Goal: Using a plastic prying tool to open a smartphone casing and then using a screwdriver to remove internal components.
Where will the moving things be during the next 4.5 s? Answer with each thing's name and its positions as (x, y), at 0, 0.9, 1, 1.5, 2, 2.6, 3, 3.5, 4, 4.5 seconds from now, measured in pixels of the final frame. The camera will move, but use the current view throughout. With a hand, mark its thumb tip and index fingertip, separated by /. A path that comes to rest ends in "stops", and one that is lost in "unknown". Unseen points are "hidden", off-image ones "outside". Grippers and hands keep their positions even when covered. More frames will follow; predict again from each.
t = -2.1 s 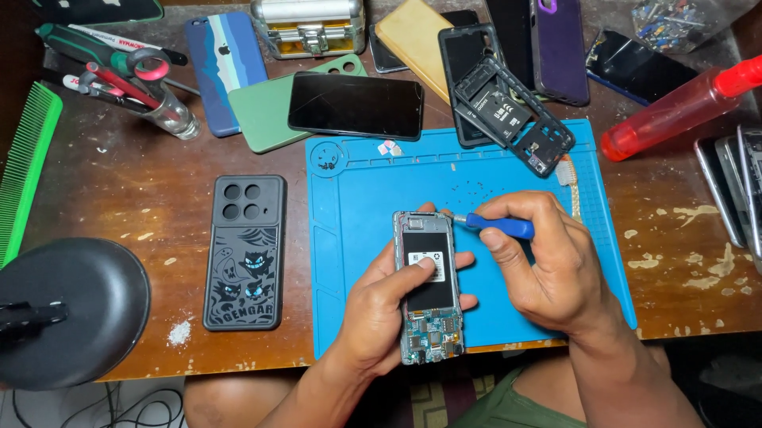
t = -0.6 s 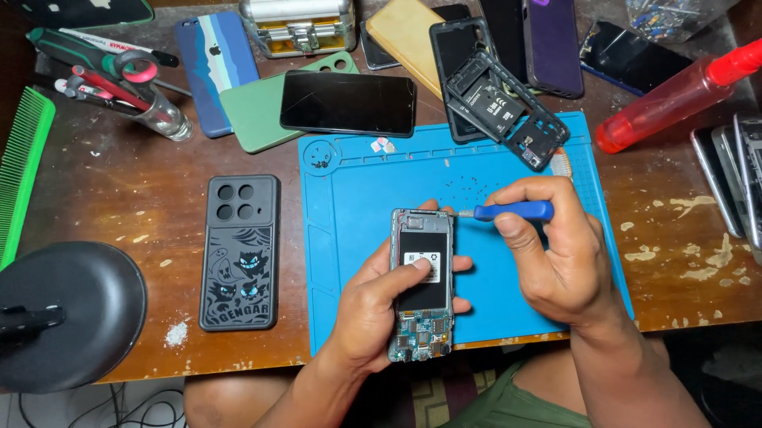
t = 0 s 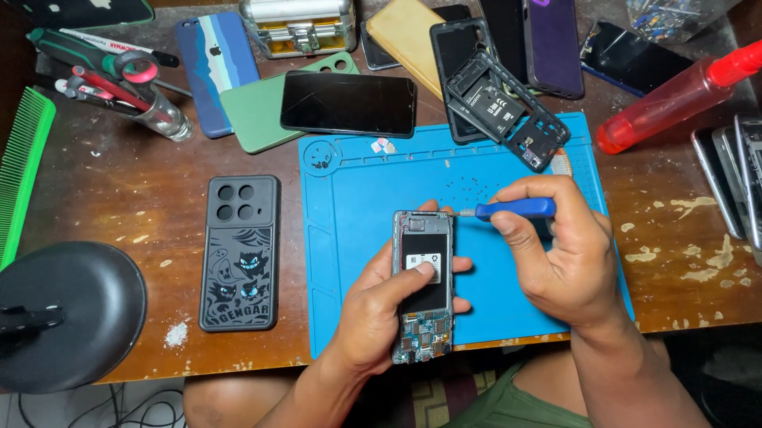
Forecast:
blue-handled screwdriver: (505, 209) (503, 220) (505, 219) (508, 222) (511, 223) (511, 223) (508, 227) (516, 219) (501, 228) (502, 229)
right hand: (500, 212)/(509, 196) (517, 214)/(509, 204) (518, 215)/(513, 198) (494, 232)/(510, 198) (505, 228)/(514, 198) (504, 227)/(513, 198) (495, 232)/(511, 199) (513, 222)/(529, 202) (496, 229)/(510, 217) (494, 230)/(509, 215)

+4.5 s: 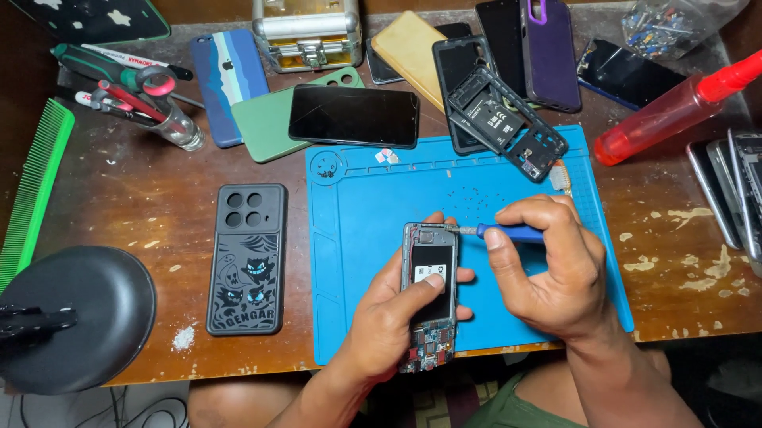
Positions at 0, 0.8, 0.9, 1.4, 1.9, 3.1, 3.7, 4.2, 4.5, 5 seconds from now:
right hand: (493, 233)/(507, 219) (506, 235)/(519, 190) (516, 227)/(524, 188) (514, 229)/(508, 209) (492, 237)/(509, 201) (517, 224)/(511, 212) (505, 229)/(507, 214) (500, 235)/(504, 218) (502, 233)/(508, 218) (503, 229)/(511, 214)

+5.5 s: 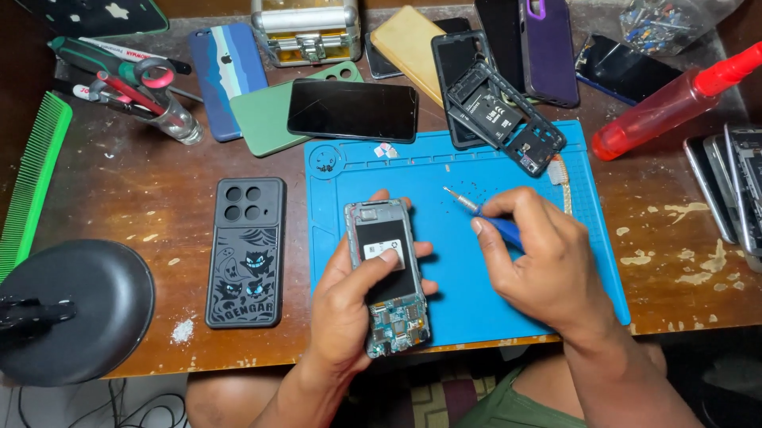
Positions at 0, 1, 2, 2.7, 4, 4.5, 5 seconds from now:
opened smartphone with exposed circuit board: (387, 277) (388, 281) (382, 279) (376, 277) (421, 292) (425, 299) (429, 295)
blue-handled screwdriver: (488, 220) (470, 226) (487, 247) (470, 258) (490, 233) (492, 241) (494, 244)
left hand: (393, 249)/(384, 197) (392, 252)/(389, 201) (386, 251)/(384, 198) (380, 249)/(377, 195) (440, 285)/(433, 214) (442, 285)/(443, 222) (447, 285)/(440, 220)
right hand: (481, 221)/(493, 216) (471, 240)/(457, 198) (478, 252)/(456, 209) (463, 259)/(444, 197) (450, 242)/(457, 227) (463, 234)/(462, 234) (459, 239)/(461, 252)

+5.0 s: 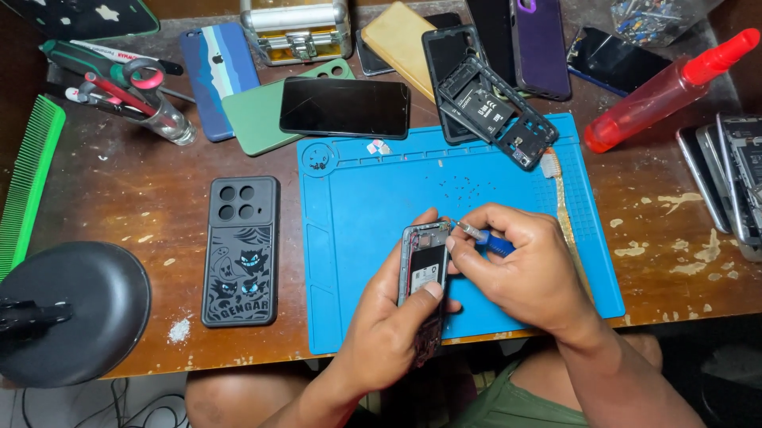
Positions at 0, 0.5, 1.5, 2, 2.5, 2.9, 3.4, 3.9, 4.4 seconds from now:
opened smartphone with exposed circuit board: (423, 291) (433, 295) (404, 287) (404, 291) (407, 294) (411, 296) (406, 295) stops
left hand: (440, 281)/(433, 216) (453, 301)/(442, 223) (429, 288)/(416, 203) (430, 292)/(417, 204) (437, 297)/(421, 208) (444, 305)/(425, 212) (438, 293)/(419, 209) stops
right hand: (452, 235)/(455, 248) (457, 237)/(464, 246) (467, 235)/(458, 219) (464, 236)/(450, 214) (465, 237)/(452, 216) (474, 239)/(478, 209) (487, 214)/(479, 213) (495, 218)/(490, 204) (490, 222)/(482, 208)

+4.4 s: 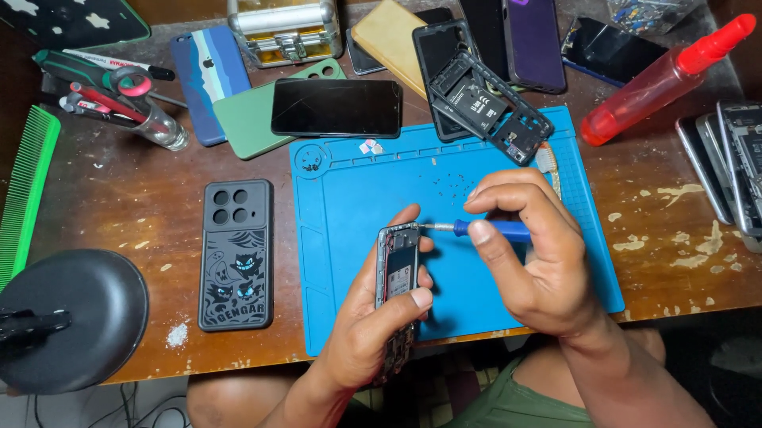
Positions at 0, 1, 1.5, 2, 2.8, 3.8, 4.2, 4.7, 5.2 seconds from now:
opened smartphone with exposed circuit board: (398, 300) (395, 301) (399, 308) (401, 312) stops
blue-handled screwdriver: (473, 228) (473, 233) (472, 239) (472, 240) (472, 239) (473, 244) (473, 240) (472, 256) (471, 252)
left hand: (425, 291)/(413, 210) (425, 302)/(409, 216) (424, 319)/(412, 226) (428, 318)/(420, 226) (429, 317)/(425, 228) (428, 310)/(421, 223) stops
right hand: (480, 221)/(472, 208) (480, 230)/(466, 216) (481, 237)/(471, 217) (479, 230)/(468, 217) (479, 233)/(467, 210) (460, 243)/(460, 224) (469, 241)/(460, 226) (466, 236)/(455, 226) (456, 259)/(447, 237)

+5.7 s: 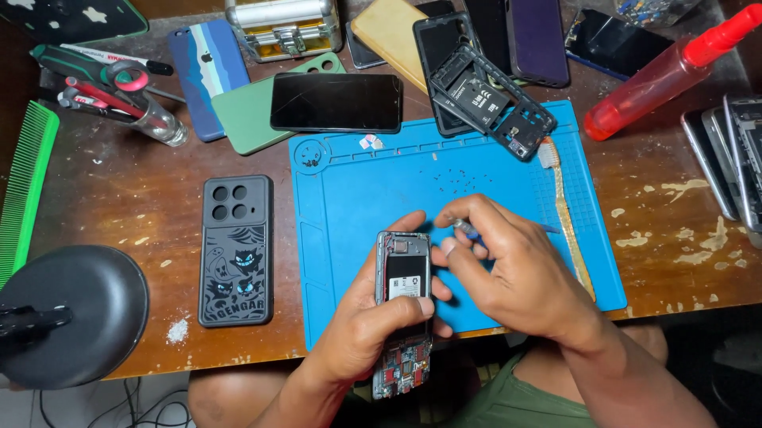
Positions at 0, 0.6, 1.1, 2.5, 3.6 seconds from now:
opened smartphone with exposed circuit board: (402, 313) (408, 320) (406, 321) (393, 319) (379, 292)
blue-handled screwdriver: (474, 234) (482, 232) (484, 227) (479, 231) (502, 200)
thin black wire: hidden hidden (416, 267) (416, 264) (439, 204)
left hand: (430, 305)/(421, 219) (439, 323)/(444, 232) (434, 320)/(441, 244) (413, 312)/(435, 236) (368, 238)/(402, 214)
right hand: (452, 246)/(442, 227) (446, 238)/(448, 246) (446, 234)/(453, 245) (451, 241)/(451, 251) (471, 200)/(471, 206)

